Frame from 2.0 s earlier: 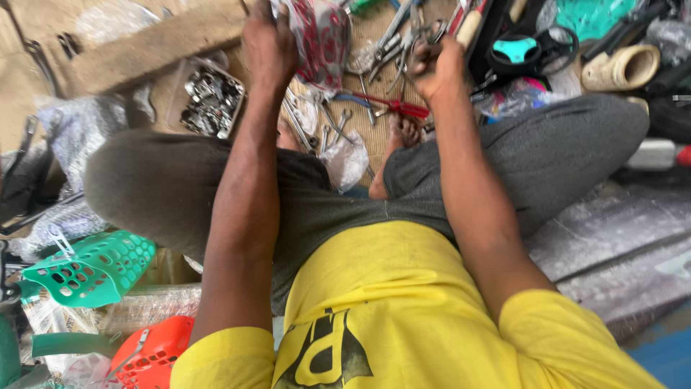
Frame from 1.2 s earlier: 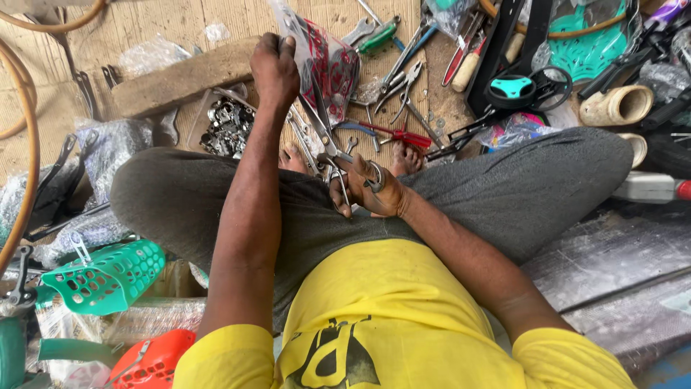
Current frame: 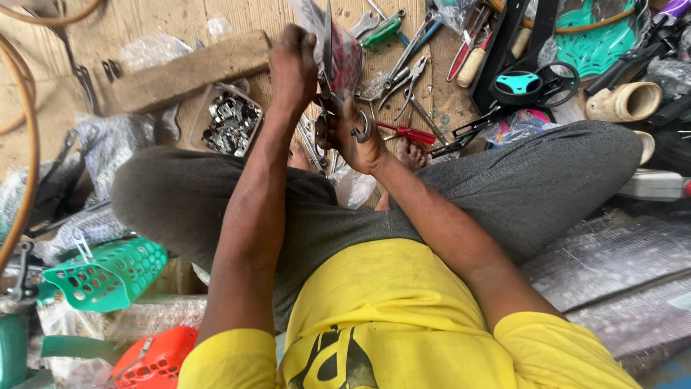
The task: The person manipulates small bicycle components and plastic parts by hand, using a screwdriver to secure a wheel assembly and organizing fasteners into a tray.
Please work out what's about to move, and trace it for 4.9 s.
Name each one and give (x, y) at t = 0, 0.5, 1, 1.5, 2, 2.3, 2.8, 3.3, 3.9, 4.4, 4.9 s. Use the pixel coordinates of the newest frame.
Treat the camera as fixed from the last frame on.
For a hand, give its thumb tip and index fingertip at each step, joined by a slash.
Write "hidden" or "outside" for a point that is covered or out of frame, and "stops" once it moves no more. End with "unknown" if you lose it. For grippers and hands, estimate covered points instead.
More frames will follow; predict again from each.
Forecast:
large metal scissors: (331, 86) (353, 56) (412, 18) (438, 50) (433, 37) (433, 58) stops
plastic bag with red print: (339, 54) (337, 37) (326, 32) (324, 36) (316, 21) (324, 28) (327, 44) (373, 52) (359, 51) (374, 66) (355, 60)
left hand: (307, 35)/(308, 47) (323, 39)/(319, 51) (316, 51)/(323, 59) (284, 5)/(281, 23) outside outside/(278, 7) (272, 11)/(269, 14) (296, 31)/(294, 45) (348, 88)/(322, 85) (353, 78)/(334, 83) (348, 60)/(350, 43)
right hand: (353, 101)/(313, 99) (368, 60)/(321, 64) (411, 16)/(394, 25) (428, 92)/(436, 66) (420, 86)/(418, 72) (366, 82)/(372, 74) (360, 101)/(363, 106) (417, 58)/(421, 69) (391, 54)/(388, 70) (432, 28)/(427, 43) (378, 56)/(380, 48)

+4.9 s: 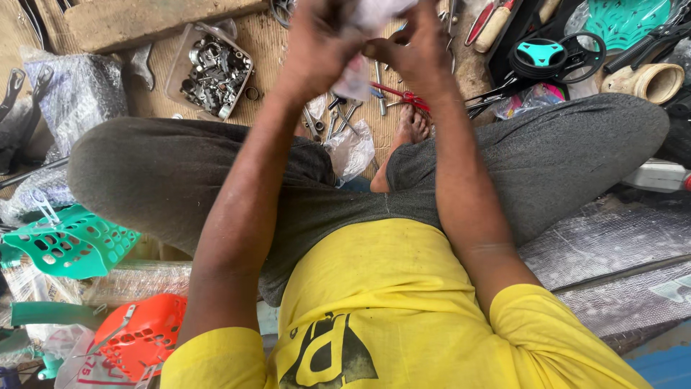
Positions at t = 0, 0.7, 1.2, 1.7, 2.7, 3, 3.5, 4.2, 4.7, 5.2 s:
plastic bag with red print: (365, 27) (114, 50) (55, 355) (62, 374) hidden hidden hidden hidden hidden hidden
small clear packet of fasteners: hidden hidden (335, 30) (335, 27) (332, 16) (339, 38) (352, 42) (328, 4) outside (347, 1)
left hand: (358, 30)/(361, 7) (155, 101)/(160, 81) (85, 279)/(75, 270) (73, 280)/(67, 275) (347, 45)/outside outside outside outside outside outside
right hand: (391, 23)/(395, 11) outside (341, 40)/(338, 29) (310, 2)/outside (354, 11)/(351, 10) (375, 3)/outside (358, 16)/(360, 11) (363, 96)/(362, 82) (356, 59)/(358, 60) outside

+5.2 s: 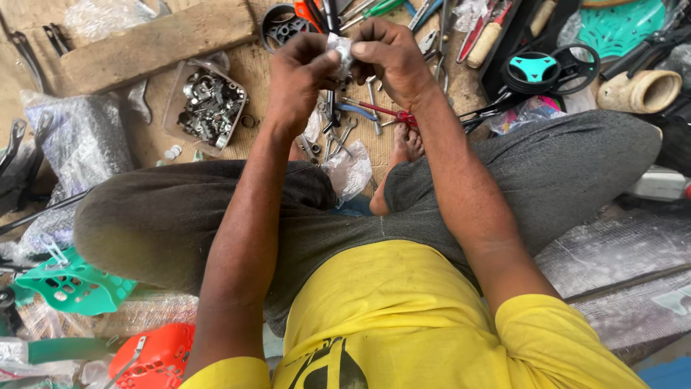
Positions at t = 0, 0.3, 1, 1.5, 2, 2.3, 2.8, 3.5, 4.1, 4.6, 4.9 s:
large metal scissors: (444, 52) (444, 52) (446, 32) (435, 51) (398, 77) (373, 94) (338, 101) (338, 97) (336, 99) (451, 27) (430, 48)
small clear packet of fasteners: (339, 54) (333, 50) (329, 38) (317, 26) (300, 24) (295, 20) (312, 33) (316, 53) (313, 73) (329, 96) (334, 61)
empty clear plastic pouch: hidden hidden hidden hidden outside (418, 45) (405, 49) stops
left hand: (337, 50)/(336, 46) (337, 55)/(334, 47) (331, 42)/(333, 31) (314, 33)/(317, 17) (295, 27)/(294, 12) (289, 23)/(288, 10) (312, 35)/(310, 25) (317, 52)/(314, 53) (313, 81)/(310, 83) (331, 94)/(327, 93) (335, 66)/(331, 64)
right hand: (356, 47)/(353, 47) (360, 45)/(358, 48) (420, 70)/(453, 50) (445, 53)/(436, 52) (434, 93)/(387, 96) (380, 129)/(363, 96) (341, 167)/(336, 94) (340, 158)/(345, 89) (353, 161)/(348, 92) (426, 40)/(453, 23) (426, 72)/(428, 64)

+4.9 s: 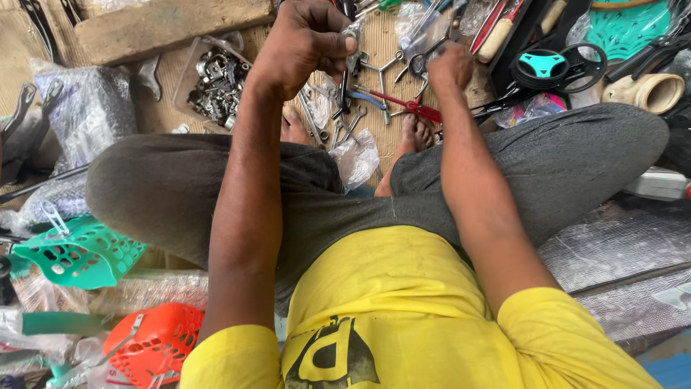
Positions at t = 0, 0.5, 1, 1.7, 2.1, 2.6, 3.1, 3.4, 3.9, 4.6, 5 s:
small clear packet of fasteners: (352, 35) (355, 52) hidden hidden hidden hidden hidden hidden hidden hidden hidden
black training wheel: (292, 4) (292, 4) (292, 4) (292, 4) (292, 4) (280, 17) (303, 50) (293, 61) (278, 78) (260, 97) (260, 97)
black metal wheel bracket: (345, 21) (345, 21) (345, 21) (345, 21) (345, 21) (347, 29) (349, 35) (350, 38) (302, 33) (301, 10) (313, 5)
left hand: (352, 39)/(349, 38) (346, 42)/(349, 37) (323, 15)/(316, 31) (235, 4)/(243, 23) (225, 1)/(228, 14) outside/(234, 12) (305, 23)/(296, 21) (278, 55)/(267, 39) (316, 36)/(306, 18) (321, 27)/(312, 1) (335, 32)/(332, 30)
right hand: (435, 63)/(437, 55) (372, 15)/(352, 40) (382, 16)/(364, 35) (392, 39)/(382, 31) (363, 27)/(361, 17) (315, 49)/(311, 37) (347, 26)/(344, 23) (347, 90)/(343, 95) (336, 22)/(334, 27) (373, 64)/(377, 65) outside

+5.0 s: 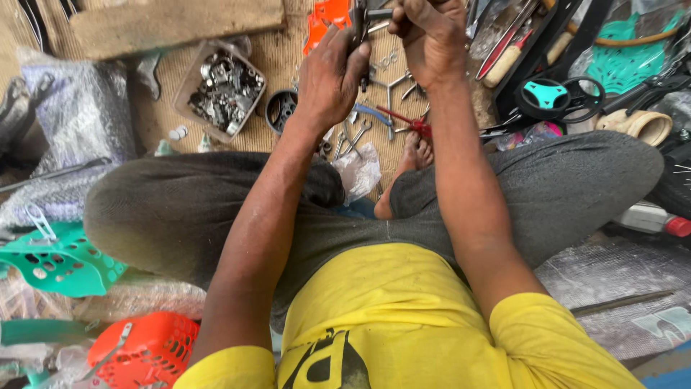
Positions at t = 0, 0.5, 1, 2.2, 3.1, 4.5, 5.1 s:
black training wheel: (282, 110) (282, 110) hidden (448, 32) (428, 32) (347, 21) (369, 28)
black metal wheel bracket: (355, 27) (348, 38) (325, 128) (338, 166) (360, 35) (337, 121) (307, 158)
left hand: (364, 47)/(359, 43) (364, 41)/(357, 44) (346, 25)/(354, 32) (381, 55)/(372, 56) (383, 67)/(380, 68) (355, 54)/(365, 38) (354, 35)/(358, 50)
right hand: (408, 7)/(411, 5) (378, 14)/(377, 11) (341, 68)/(336, 64) (465, 11)/outside (442, 13)/(411, 13) (402, 61)/(397, 55) outside/(415, 5)

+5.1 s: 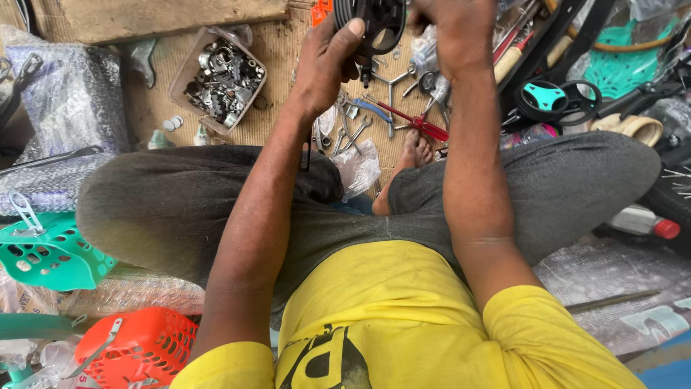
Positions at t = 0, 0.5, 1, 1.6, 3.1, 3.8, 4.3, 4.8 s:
black training wheel: (371, 22) (379, 28) (381, 29) (376, 33) (388, 47) (382, 52) (390, 50) (388, 51)
black metal wheel bracket: (307, 151) hidden hidden hidden (330, 120) (349, 103) hidden hidden
left hand: (357, 28)/(360, 44) (360, 33)/(366, 53) (357, 33)/(360, 60) (363, 33)/(359, 63) (349, 14)/(378, 63) (355, 23)/(373, 71) (361, 20)/(378, 60) (361, 24)/(376, 73)
right hand: outside/(417, 1) outside/(417, 5) outside/(397, 19) (387, 7)/(391, 16) (422, 17)/(423, 24) (389, 50)/(388, 49) (404, 46)/(403, 43) (406, 53)/(408, 59)

